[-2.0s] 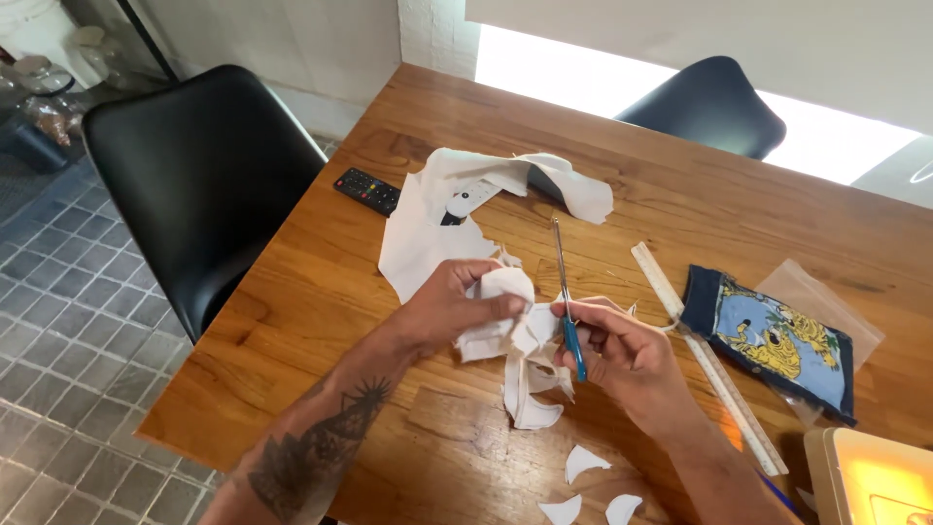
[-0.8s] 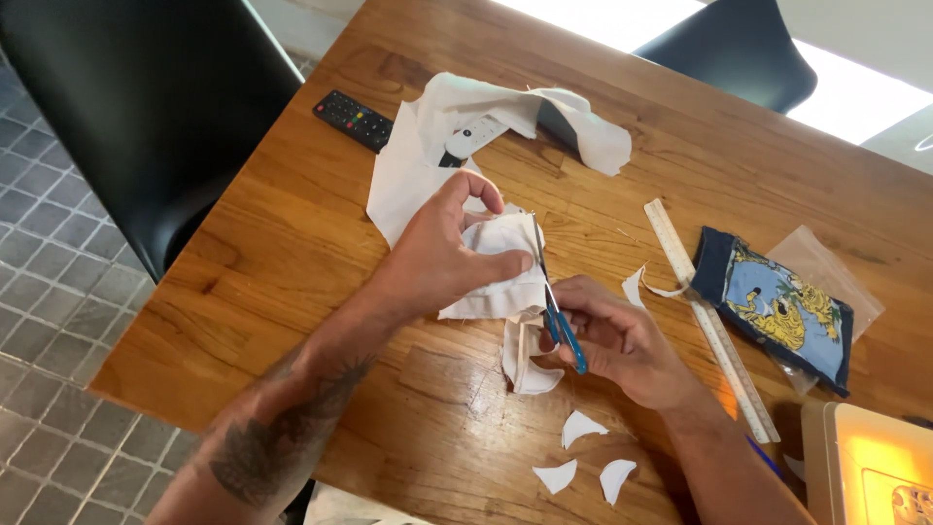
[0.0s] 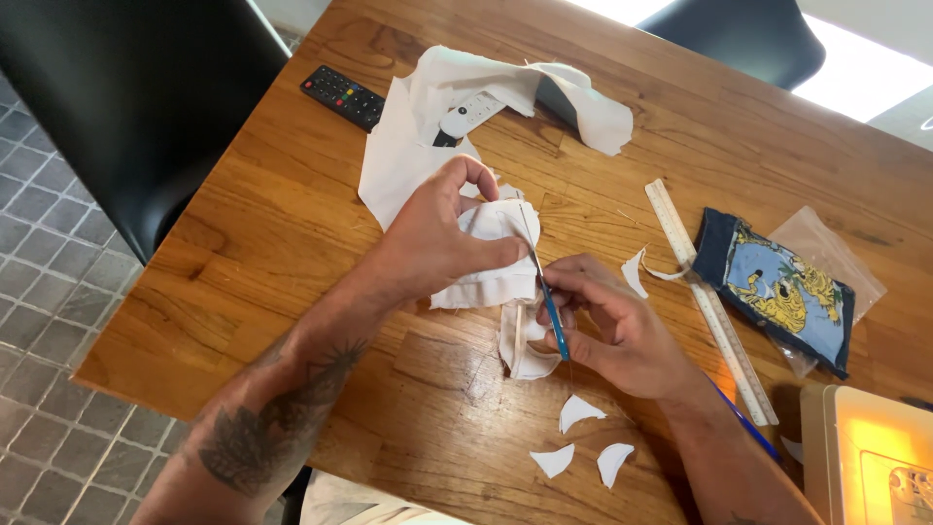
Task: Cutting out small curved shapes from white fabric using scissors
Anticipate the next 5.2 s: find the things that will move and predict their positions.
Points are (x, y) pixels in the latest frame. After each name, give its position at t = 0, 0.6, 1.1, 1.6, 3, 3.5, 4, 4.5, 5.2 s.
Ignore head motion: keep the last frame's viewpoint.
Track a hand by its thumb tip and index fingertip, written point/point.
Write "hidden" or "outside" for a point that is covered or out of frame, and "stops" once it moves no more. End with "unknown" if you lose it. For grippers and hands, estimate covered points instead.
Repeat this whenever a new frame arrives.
small white fabric piece with drawn outlines: (491, 260) (483, 255) (483, 253) (477, 259) (473, 279) (475, 276) (474, 282) stops
left hand: (513, 243)/(491, 196) (506, 244)/(480, 193) (503, 242)/(477, 188) (499, 245)/(480, 189) (500, 257)/(490, 198) (502, 248)/(490, 194) (501, 264)/(493, 204) (506, 269)/(499, 211) (492, 256)/(491, 206)
right hand: (544, 345)/(537, 280) (552, 339)/(537, 291) (549, 343)/(533, 298) (553, 342)/(536, 297) (554, 356)/(534, 309) stops

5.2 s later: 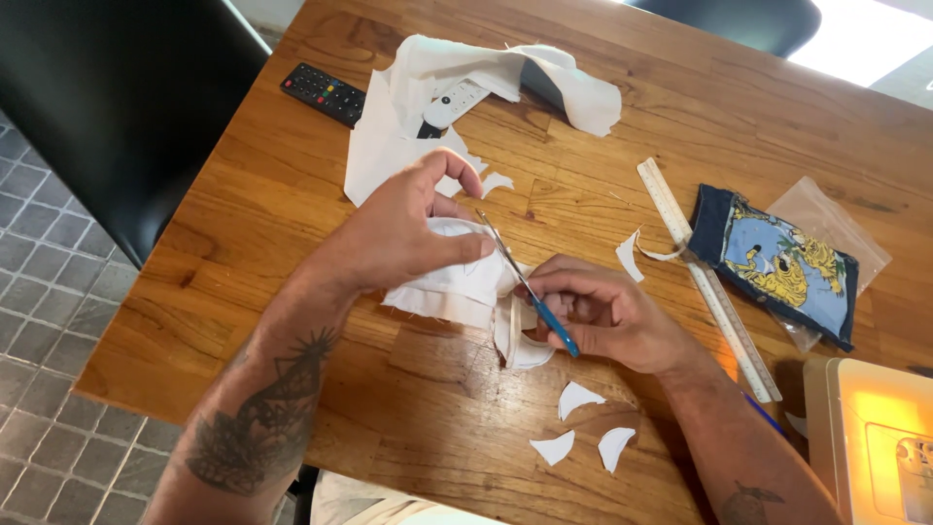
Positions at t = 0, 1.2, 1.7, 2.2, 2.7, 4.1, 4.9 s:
blue-handled scissors: (532, 296) (545, 271) (533, 272) (564, 250) (565, 233) (543, 322) (539, 329)
small white fabric piece with drawn outlines: (455, 277) (463, 301) (476, 303) (495, 217) (499, 207) (487, 231) (487, 246)
left hand: (477, 247)/(475, 196) (496, 277)/(494, 221) (519, 238)/(507, 235) (488, 187)/(501, 193) (520, 223)/(521, 210) (478, 272)/(487, 227) (478, 279)/(493, 217)
right hand: (547, 340)/(526, 296) (546, 328)/(538, 274) (540, 319)/(520, 273) (568, 317)/(538, 248) (557, 293)/(548, 235) (578, 367)/(539, 328) (582, 375)/(533, 332)

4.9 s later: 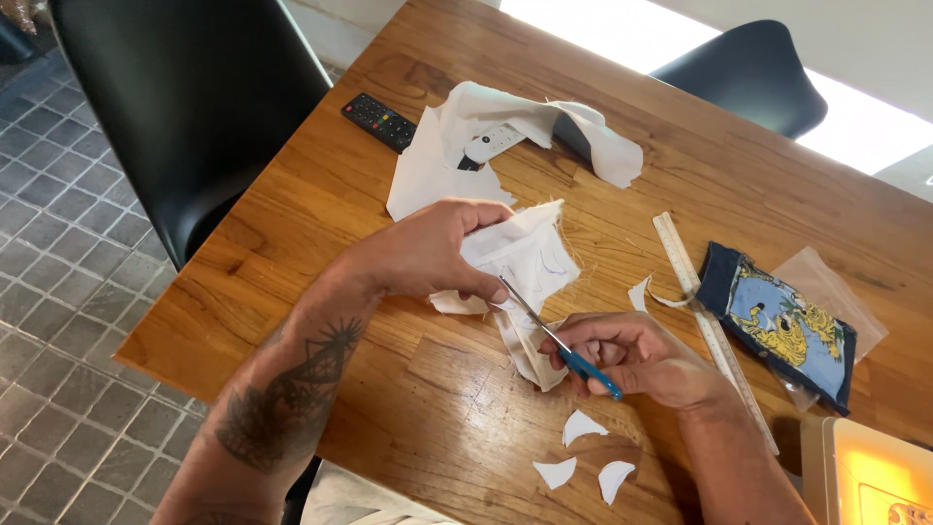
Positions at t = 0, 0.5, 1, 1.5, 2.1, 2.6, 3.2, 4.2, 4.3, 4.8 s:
blue-handled scissors: (558, 346) (557, 344) (551, 351) (547, 347) (542, 342) (536, 342) (544, 340) (536, 343) (536, 341) (545, 339)
left hand: (506, 295)/(524, 243) (500, 297)/(517, 225) (499, 316)/(525, 244) (490, 314)/(522, 233) (492, 310)/(521, 232) (494, 310)/(529, 239) (491, 305)/(519, 229) (491, 310)/(518, 228) (494, 312)/(519, 231) (494, 304)/(519, 224)
right hand: (595, 390)/(551, 350) (584, 388)/(547, 349) (577, 396)/(540, 356) (581, 381)/(545, 346) (571, 384)/(528, 352) (563, 384)/(525, 342) (577, 388)/(536, 354) (558, 391)/(530, 354) (556, 388)/(528, 351) (573, 379)/(537, 355)

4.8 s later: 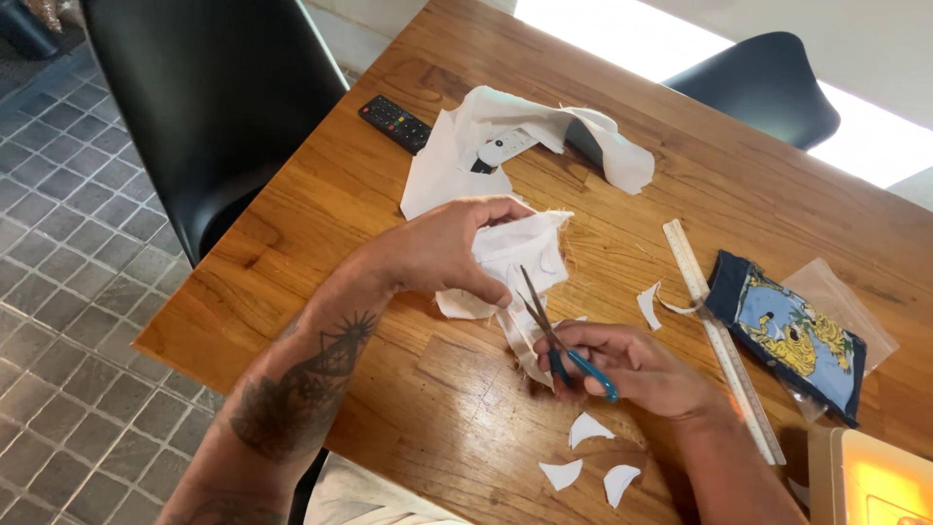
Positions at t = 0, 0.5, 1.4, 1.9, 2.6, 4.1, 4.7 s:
blue-handled scissors: (554, 341) (543, 338) (543, 342) (542, 343) (556, 337) (579, 435) (576, 435)
small white fabric piece with drawn outlines: (515, 264) (507, 259) (511, 265) (509, 267) (493, 290) (555, 309) (556, 314)
left hand: (505, 305)/(531, 228) (505, 288)/(525, 207) (503, 294)/(530, 215) (500, 294)/(529, 216) (508, 282)/(515, 174) (574, 361)/(555, 329) (573, 371)/(535, 356)
right hand: (582, 381)/(546, 357) (563, 378)/(540, 352) (565, 380)/(539, 352) (562, 386)/(539, 354) (568, 377)/(548, 343) (573, 492)/(571, 429) (566, 485)/(559, 424)

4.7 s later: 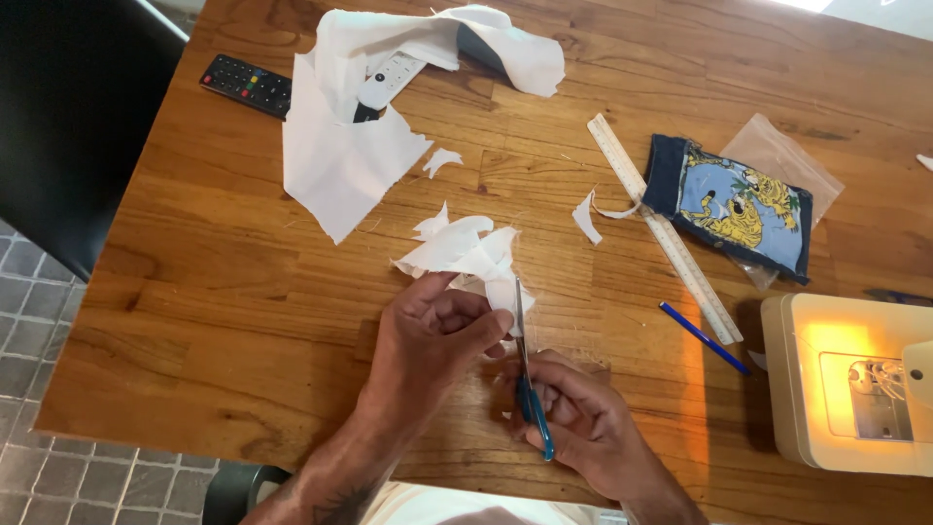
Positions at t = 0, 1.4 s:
small white fabric piece with drawn outlines: (477, 261) (467, 291)
left hand: (509, 316)/(465, 313) (501, 308)/(491, 284)

